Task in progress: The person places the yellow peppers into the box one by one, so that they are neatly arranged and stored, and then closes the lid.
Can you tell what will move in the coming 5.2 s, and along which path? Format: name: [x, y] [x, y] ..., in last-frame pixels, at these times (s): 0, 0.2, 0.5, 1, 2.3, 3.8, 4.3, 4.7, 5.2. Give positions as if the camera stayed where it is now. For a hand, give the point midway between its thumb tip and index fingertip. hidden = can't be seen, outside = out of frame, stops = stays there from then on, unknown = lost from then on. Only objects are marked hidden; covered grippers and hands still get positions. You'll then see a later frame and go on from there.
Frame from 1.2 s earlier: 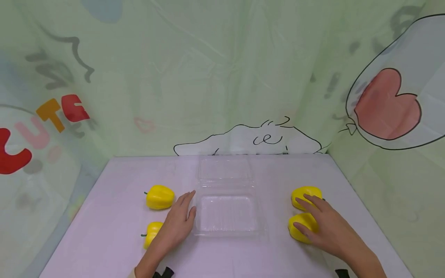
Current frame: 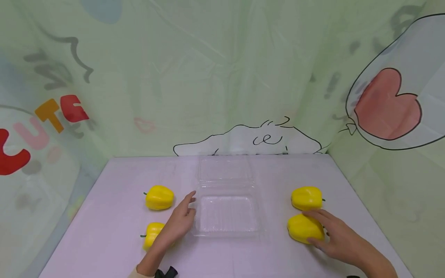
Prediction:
yellow bell pepper: [306, 229] [306, 228] [306, 228] [306, 229] [298, 224] [279, 211] [268, 211] [263, 212] [257, 212]
right hand: [313, 227] [312, 227] [312, 228] [312, 228] [306, 221] [288, 209] [277, 209] [271, 210] [266, 210]

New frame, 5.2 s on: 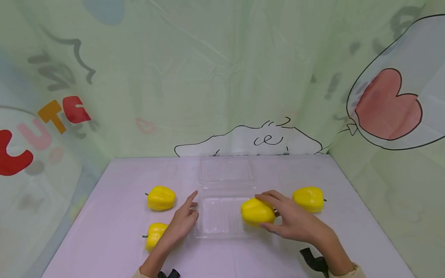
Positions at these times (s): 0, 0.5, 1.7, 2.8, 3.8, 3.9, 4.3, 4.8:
yellow bell pepper: [258, 212] [254, 211] [247, 216] [246, 219] stops
right hand: [268, 210] [263, 209] [258, 214] [256, 218] [256, 215] [258, 212] [271, 204] [298, 196]

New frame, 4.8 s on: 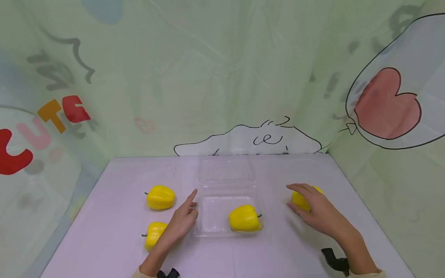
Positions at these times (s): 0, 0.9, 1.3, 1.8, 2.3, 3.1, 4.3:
right hand: [297, 196] [321, 197] [319, 197] stops

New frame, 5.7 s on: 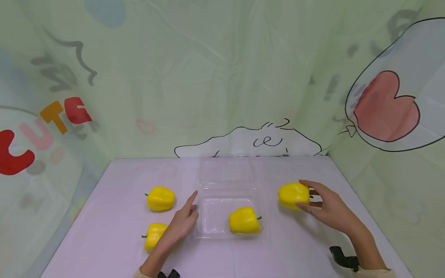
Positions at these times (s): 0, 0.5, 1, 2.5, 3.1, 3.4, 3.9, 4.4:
yellow bell pepper: [293, 195] [288, 193] [283, 191] [264, 192] [256, 193] [251, 193] [248, 194] [246, 193]

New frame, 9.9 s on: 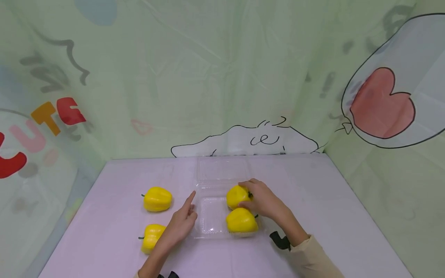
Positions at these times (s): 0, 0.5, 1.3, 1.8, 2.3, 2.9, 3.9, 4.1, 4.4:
left hand: [206, 201] [206, 201] [206, 201] [206, 201] [206, 201] [206, 201] [205, 201] [204, 199] [194, 199]
right hand: [249, 194] [249, 195] [249, 194] [259, 188] [266, 198] [266, 202] stops

